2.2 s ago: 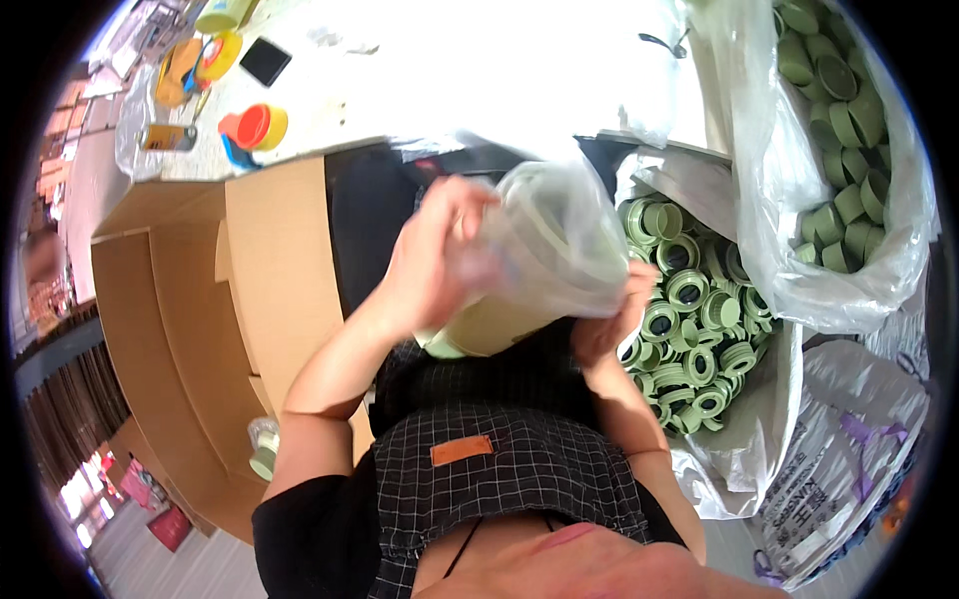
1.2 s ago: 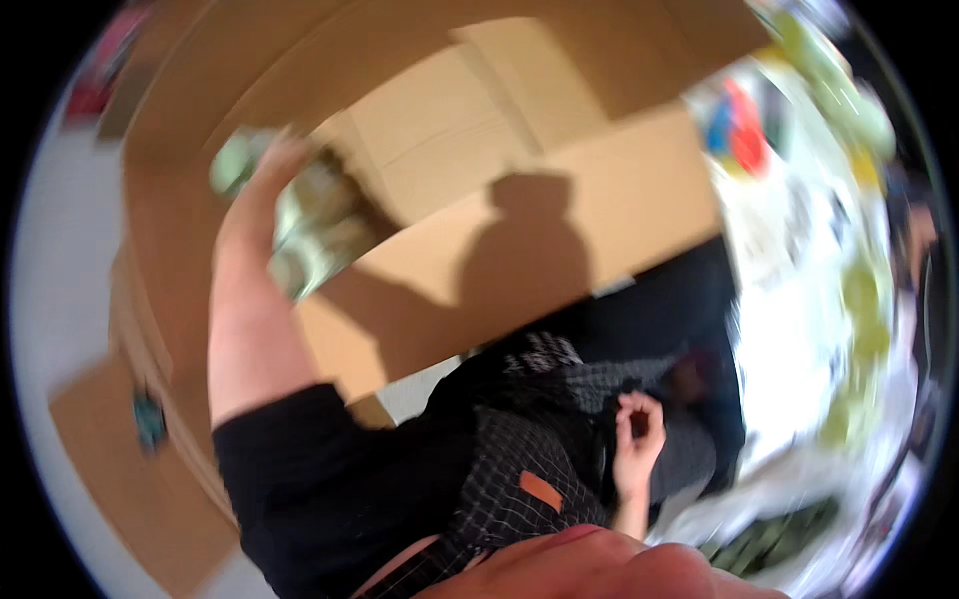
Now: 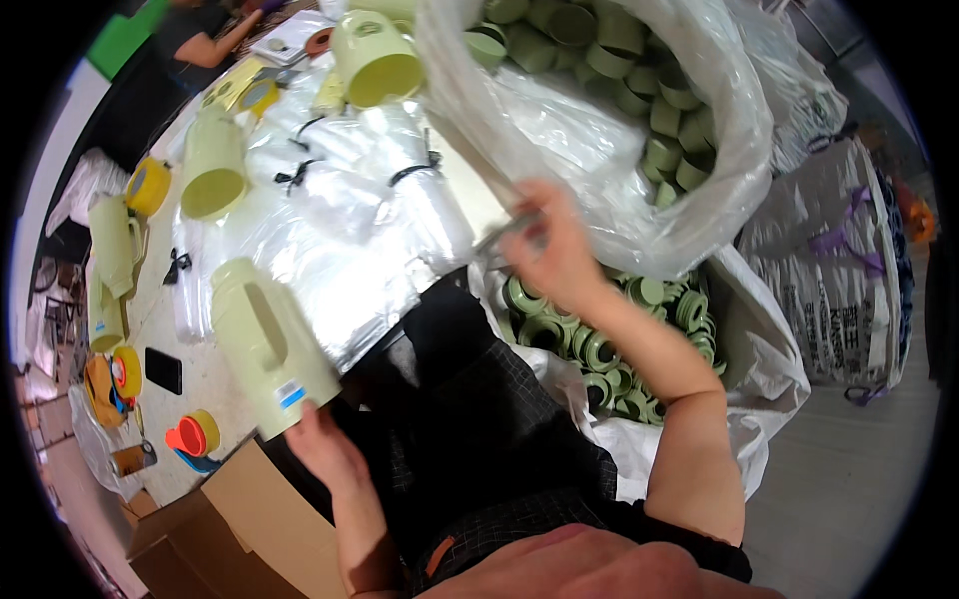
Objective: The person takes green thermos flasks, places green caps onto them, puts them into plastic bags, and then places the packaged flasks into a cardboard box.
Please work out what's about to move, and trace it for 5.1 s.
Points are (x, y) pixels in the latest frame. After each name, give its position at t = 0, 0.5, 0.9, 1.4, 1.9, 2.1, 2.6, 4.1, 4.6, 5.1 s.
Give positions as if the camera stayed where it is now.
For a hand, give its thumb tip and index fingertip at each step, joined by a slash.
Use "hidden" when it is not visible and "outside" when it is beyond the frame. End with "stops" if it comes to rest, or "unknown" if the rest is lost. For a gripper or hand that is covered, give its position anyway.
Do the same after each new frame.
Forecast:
pale green thermos flask: (270, 347) (329, 359) (375, 382) (373, 459) (402, 433) (394, 430) (452, 453) (451, 454) (451, 454) (421, 446)
green cup-shaped cap: hidden hidden (565, 269) (491, 418) (459, 493) (454, 495) (436, 519) (413, 512) (413, 512) (384, 553)
green ring-shaped base cap: hidden hidden hidden hidden hidden hidden (451, 395) (479, 406) (479, 406) (406, 385)
clear plastic bag: hidden hidden hidden hidden hidden hidden hidden (363, 316) (425, 342) (413, 429)
left hand: (302, 400)/(289, 381) (259, 446)/(267, 416) (293, 454)/(301, 421) (265, 507)/(260, 472) (421, 461)/(321, 400) (417, 477)/(349, 441) (412, 493)/(402, 464) (334, 310)/(351, 317) (372, 386)/(376, 390) (421, 527)/(386, 512)
right hand: (514, 241)/(526, 189) (671, 135)/(674, 119) (604, 240)/(579, 229) (500, 431)/(490, 383) (541, 335)/(547, 312) (543, 349)/(551, 331) (497, 431)/(459, 382) (428, 319)/(426, 314) (499, 273)/(500, 271) (486, 488)/(469, 452)

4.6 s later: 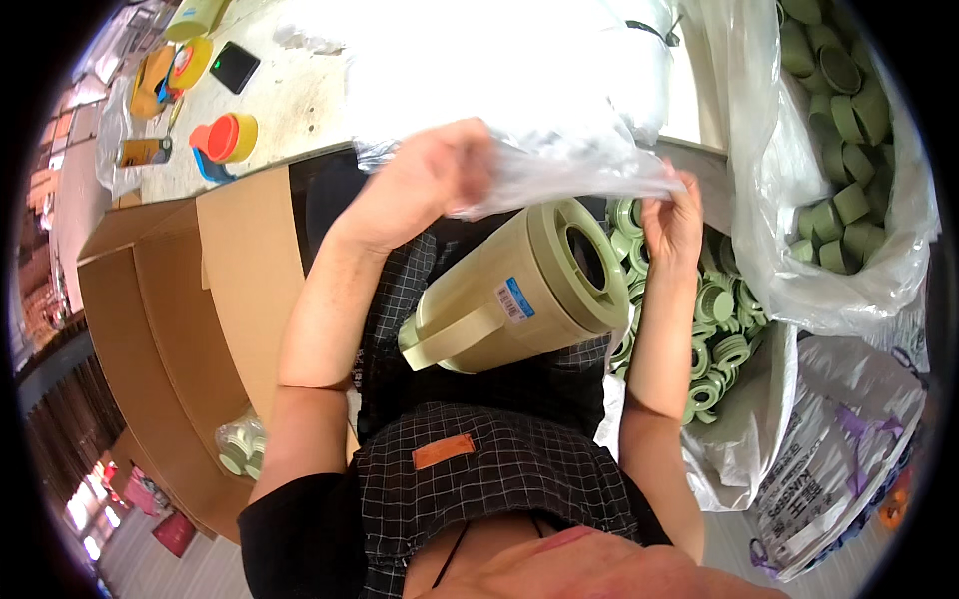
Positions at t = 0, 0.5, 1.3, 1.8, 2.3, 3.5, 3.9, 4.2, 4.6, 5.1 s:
pale green thermos flask: (502, 297) (469, 268) (302, 351) hidden hidden hidden hidden hidden hidden (252, 423)
pale green thermos flask: hidden hidden hidden outside (559, 245) (492, 286) (419, 264) (522, 281) (470, 267) (480, 304)
green cup-shaped cap: (411, 335) (336, 357) (295, 369) hidden hidden hidden hidden hidden hidden (250, 423)
green cup-shaped cap: hidden hidden hidden hidden hidden (641, 338) (457, 353) (446, 355) (431, 358) (412, 362)
green ring-shaped base cap: (580, 265) (518, 193) hidden hidden hidden hidden hidden hidden (654, 292) (538, 295)
clear plastic bag: (562, 168) (475, 245) (301, 339) hidden hidden hidden hidden hidden hidden hidden
left hand: (493, 164)/(492, 173) (410, 353)/(388, 315) (301, 420)/(301, 418) (210, 366)/(206, 362) (476, 170)/(493, 134) (375, 248)/(403, 228) (298, 196)/(342, 192) (468, 334)/(430, 225) (401, 293)/(394, 258) (433, 306)/(440, 269)
right hand: (660, 168)/(661, 168) (491, 352)/(502, 306) (461, 331)/(456, 287) outside (653, 103)/(646, 108) (639, 407)/(699, 321) (601, 321)/(618, 288) (676, 273)/(691, 254) (656, 282)/(667, 277) (555, 365)/(550, 279)

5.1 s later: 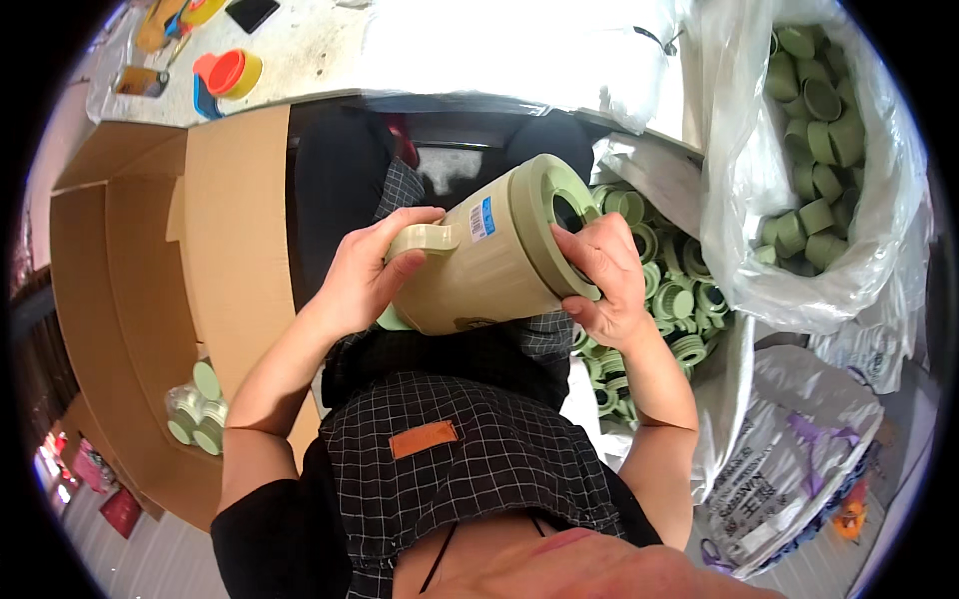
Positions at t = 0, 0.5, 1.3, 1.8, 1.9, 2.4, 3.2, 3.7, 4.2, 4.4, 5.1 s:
pale green thermos flask: (472, 258) (505, 291) (477, 259) (503, 233) (503, 233) (503, 233) (504, 220) (117, 326) (219, 341) (192, 328) (192, 328)
green cup-shaped cap: (393, 314) (393, 288) (387, 269) (405, 256) (405, 256) hidden hidden (151, 397) (222, 358) (192, 337) (192, 337)
green ring-shaped base cap: (559, 228) (579, 284) (571, 224) (591, 197) (591, 197) (591, 197) (542, 171) hidden hidden hidden hidden
clear plastic bag: hidden hidden hidden (485, 81) (494, 80) (502, 102) (536, 201) (120, 330) (219, 330) (192, 297) (192, 297)
left hand: (428, 251)/(438, 217) (467, 322)/(463, 264) (501, 83)/(502, 75) (482, 69)/(476, 72) (482, 65)/(479, 70) (493, 36)/(518, 52) (450, 264)/(443, 195) (134, 333)/(139, 307) (218, 362)/(219, 362) (158, 292)/(153, 290) outside
right hand: (555, 313)/(554, 230) (640, 160)/(577, 174) (560, 195)/(540, 163) (541, 126)/(536, 102) (534, 112)/(541, 74) (551, 88)/(552, 68) (525, 282)/(539, 248) (349, 382)/(296, 343) (426, 282)/(414, 254) (532, 188)/(531, 165) (802, 209)/(821, 220)

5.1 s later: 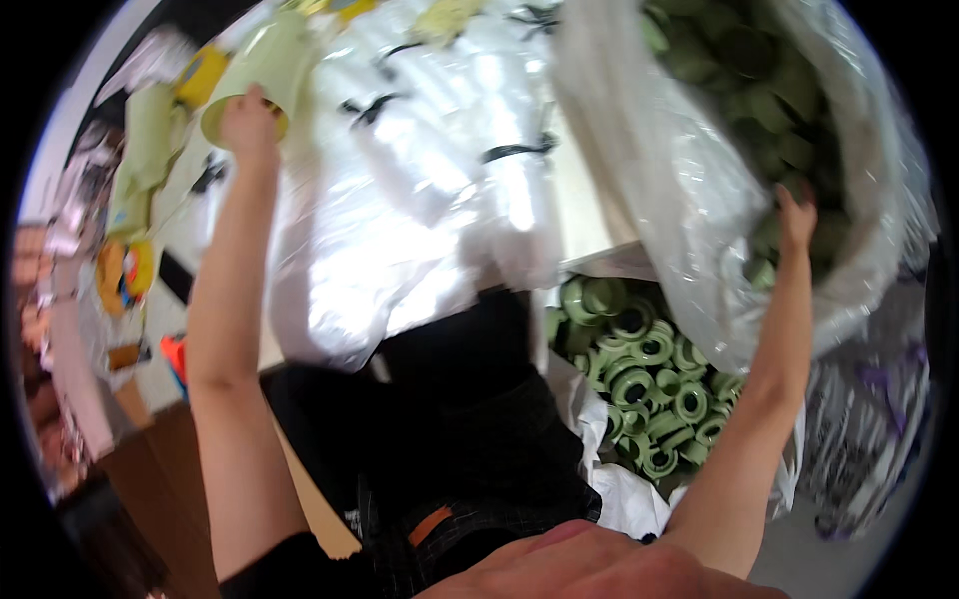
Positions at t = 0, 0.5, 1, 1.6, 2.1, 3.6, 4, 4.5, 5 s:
pale green thermos flask: (261, 82) (271, 295) (381, 493) (469, 465) (403, 445) (455, 478) (443, 491) (446, 479) (446, 479)
green cup-shaped cap: hidden (546, 392) (537, 406) hidden hidden hidden (403, 507) stops
green ring-shaped base cap: hidden hidden hidden hidden (626, 374) (470, 467) (479, 484) (483, 471) (483, 471)
clear plastic bag: hidden hidden hidden hidden hidden hidden hidden (448, 367) (488, 344)
left hand: (252, 97)/(261, 101) (242, 335)/(245, 313) (270, 458)/(277, 427) (440, 517)/(384, 444) (363, 495)/(342, 456) (439, 525)/(416, 493) (386, 350)/(343, 333) (412, 373)/(414, 378) (413, 366)/(404, 347)
right hand: (780, 188)/(804, 183) (561, 410)/(564, 373) (544, 508)/(567, 404) (616, 380)/(620, 365) (618, 405)/(625, 394) (481, 480)/(474, 422) (469, 467)/(451, 408) (499, 328)/(499, 317) (596, 347)/(594, 335)

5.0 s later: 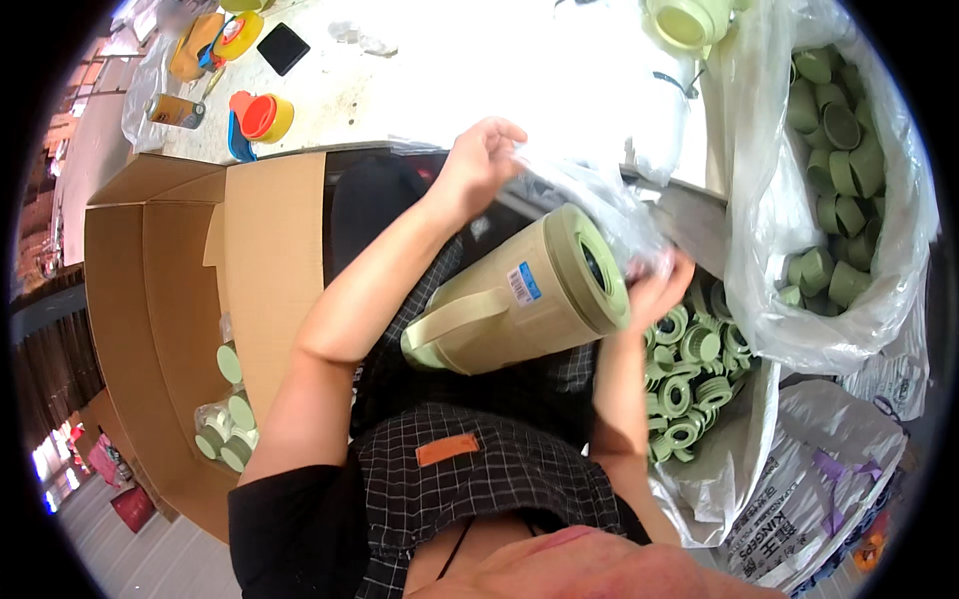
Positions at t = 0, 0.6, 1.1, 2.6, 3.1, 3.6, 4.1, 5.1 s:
pale green thermos flask: (509, 299) (253, 272) (262, 300) hidden hidden (225, 328) stops
pale green thermos flask: (689, 21) (689, 21) (689, 21) (576, 294) (575, 286) (554, 239) (485, 255) (694, 275)
green cup-shaped cap: (418, 344) (335, 384) (257, 315) hidden hidden (222, 334) stops
green cup-shaped cap: hidden hidden hidden hidden (830, 278) (829, 260) (624, 288) (500, 342)
green ring-shaped base cap: (589, 270) (163, 204) hidden hidden hidden hidden hidden hidden
clear plastic bag: (592, 202) (265, 280) (264, 287) hidden hidden hidden hidden hidden
left hand: (530, 180)/(531, 160) (223, 353)/(215, 327) (256, 318)/(251, 311) (394, 249)/(411, 237) (413, 233)/(430, 221) (412, 217)/(433, 202) (388, 224)/(411, 219) (457, 334)/(428, 256)
right hand: (667, 259)/(665, 251) (366, 396)/(316, 327) (548, 197)/(562, 158) (833, 262)/(830, 297) (815, 259)/(821, 298) (829, 263)/(840, 279) (659, 296)/(652, 233) (568, 261)/(576, 263)

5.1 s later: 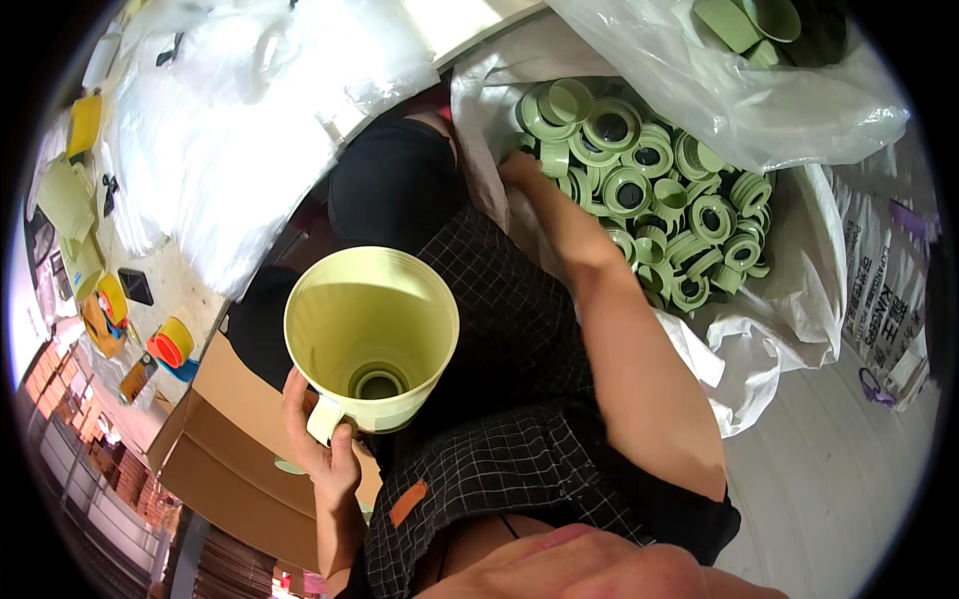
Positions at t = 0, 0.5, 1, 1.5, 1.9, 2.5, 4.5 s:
pale green thermos flask: (372, 338) (326, 389) (348, 394) (395, 353) (396, 349) (393, 353) (228, 506)
green cup-shaped cap: (388, 400) (388, 416) (368, 425) (359, 425) (351, 424) (327, 413) (339, 476)
green ring-shaped base cap: hidden (567, 219) (441, 234) (375, 357) (367, 338) (403, 335) (170, 415)
left hand: (346, 426)/(299, 372) (295, 387)/(287, 345) (349, 383)/(331, 353) (381, 391)/(354, 355) (394, 399)/(353, 357) (264, 204)/(260, 206) (266, 478)/(256, 466)
right hand: (496, 169)/(509, 161) (570, 200)/(558, 186) (461, 303)/(452, 230) (388, 396)/(368, 327) (381, 371)/(356, 312) (394, 334)/(346, 253) (373, 464)/(317, 447)

